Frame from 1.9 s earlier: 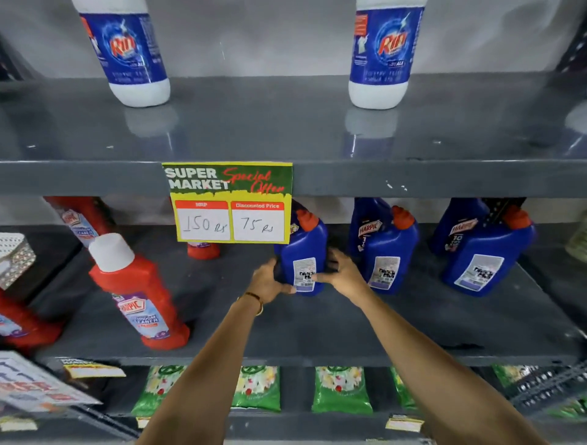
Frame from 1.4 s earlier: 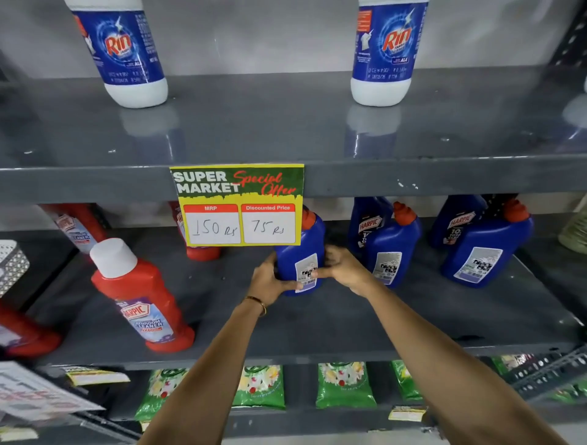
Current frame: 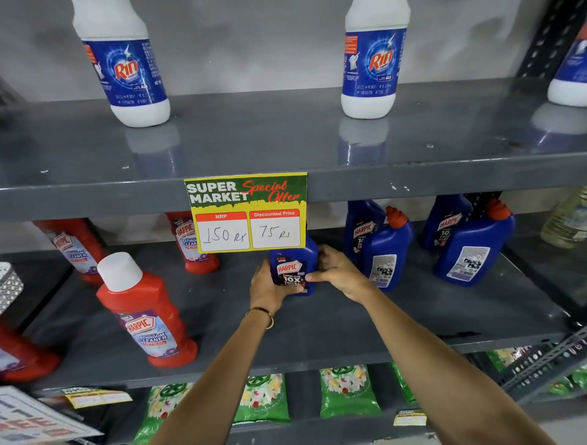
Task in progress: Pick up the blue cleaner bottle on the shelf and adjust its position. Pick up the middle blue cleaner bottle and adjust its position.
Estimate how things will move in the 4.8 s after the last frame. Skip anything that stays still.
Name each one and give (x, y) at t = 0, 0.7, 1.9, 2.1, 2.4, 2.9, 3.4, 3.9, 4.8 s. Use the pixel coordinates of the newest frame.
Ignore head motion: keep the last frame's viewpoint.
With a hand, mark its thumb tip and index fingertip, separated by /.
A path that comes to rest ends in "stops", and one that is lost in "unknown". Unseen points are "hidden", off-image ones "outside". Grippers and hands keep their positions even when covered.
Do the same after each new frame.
blue Harpic bottle with red cap: (386, 252) (386, 252) (380, 252) (380, 254) (384, 240) (396, 256) (391, 248) (385, 256) (382, 257)
left hand: (308, 288)/(284, 264) (298, 300)/(277, 288) (380, 284)/(363, 260) (384, 285)/(364, 259) (389, 265)/(366, 258) (396, 297)/(392, 273) (412, 283)/(379, 260) (382, 285)/(365, 269) (429, 299)/(402, 291)
right hand: (305, 281)/(304, 258) (316, 294)/(318, 267) (391, 277)/(390, 254) (392, 275)/(390, 258) (389, 263)/(389, 233) (396, 278)/(386, 253) (396, 270)/(388, 250) (398, 268)/(397, 247) (466, 274)/(475, 270)

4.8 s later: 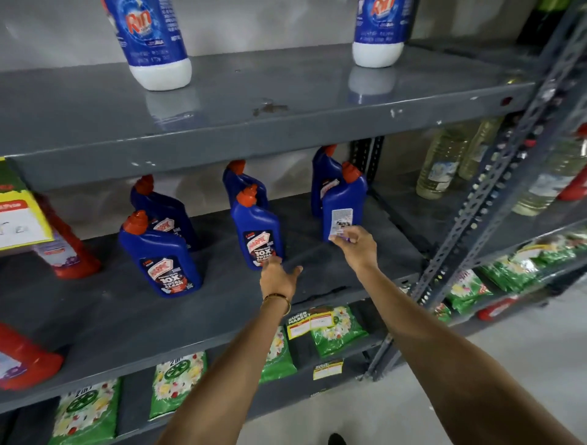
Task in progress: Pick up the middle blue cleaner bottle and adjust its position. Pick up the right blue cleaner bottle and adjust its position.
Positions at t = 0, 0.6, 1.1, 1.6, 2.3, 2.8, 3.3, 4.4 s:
blue Harpic bottle with red cap: (342, 206) (345, 206) (348, 202) (360, 195) (349, 200) (351, 204) (349, 205) (371, 235)
left hand: (301, 264)/(282, 261) (336, 239)/(320, 213) (357, 229)/(334, 222) (356, 226)/(340, 213) (349, 230)/(330, 216) (343, 234)/(330, 222) (346, 238)/(336, 233) (365, 268)/(348, 263)
right hand: (331, 236)/(343, 231) (343, 232)/(349, 212) (356, 221)/(351, 205) (353, 209)/(349, 192) (356, 216)/(352, 199) (361, 224)/(356, 207) (358, 234)/(357, 225) (380, 264)/(379, 251)

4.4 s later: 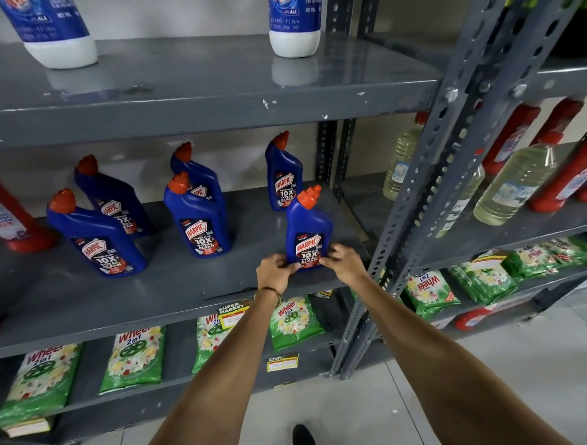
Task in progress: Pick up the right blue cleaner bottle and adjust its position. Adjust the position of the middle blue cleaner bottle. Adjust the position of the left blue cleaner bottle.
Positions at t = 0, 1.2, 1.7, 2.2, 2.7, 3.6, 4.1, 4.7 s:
blue Harpic bottle with red cap: (197, 220) (197, 220) (197, 220) (197, 219) (195, 232) (192, 258) stops
left hand: (301, 265)/(289, 258) (233, 279)/(220, 270) (192, 267)/(183, 257) (201, 259)/(195, 246) (193, 266)/(188, 259) (189, 293)/(184, 283) (147, 298)/(143, 283) (82, 303)/(79, 289)
right hand: (319, 262)/(323, 249) (312, 287)/(315, 279) (233, 274)/(242, 258) (218, 246)/(230, 228) (217, 257)/(225, 241) (219, 283)/(225, 267) (215, 287)/(240, 271) (133, 304)/(151, 289)

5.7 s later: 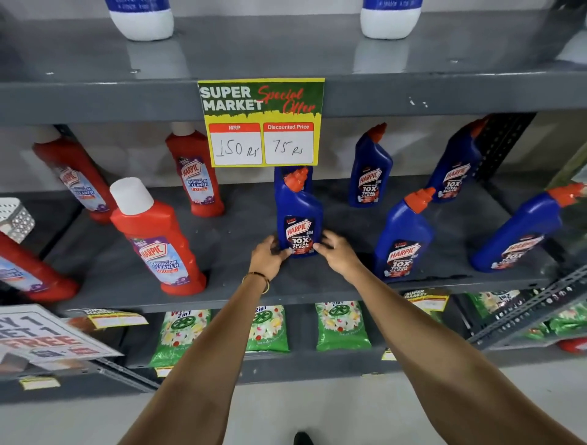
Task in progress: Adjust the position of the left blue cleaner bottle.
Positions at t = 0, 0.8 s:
blue Harpic bottle with red cap: (299, 218) (301, 245)
left hand: (291, 251)/(283, 239) (292, 278)/(280, 266)
right hand: (314, 246)/(315, 232) (317, 276)/(322, 258)

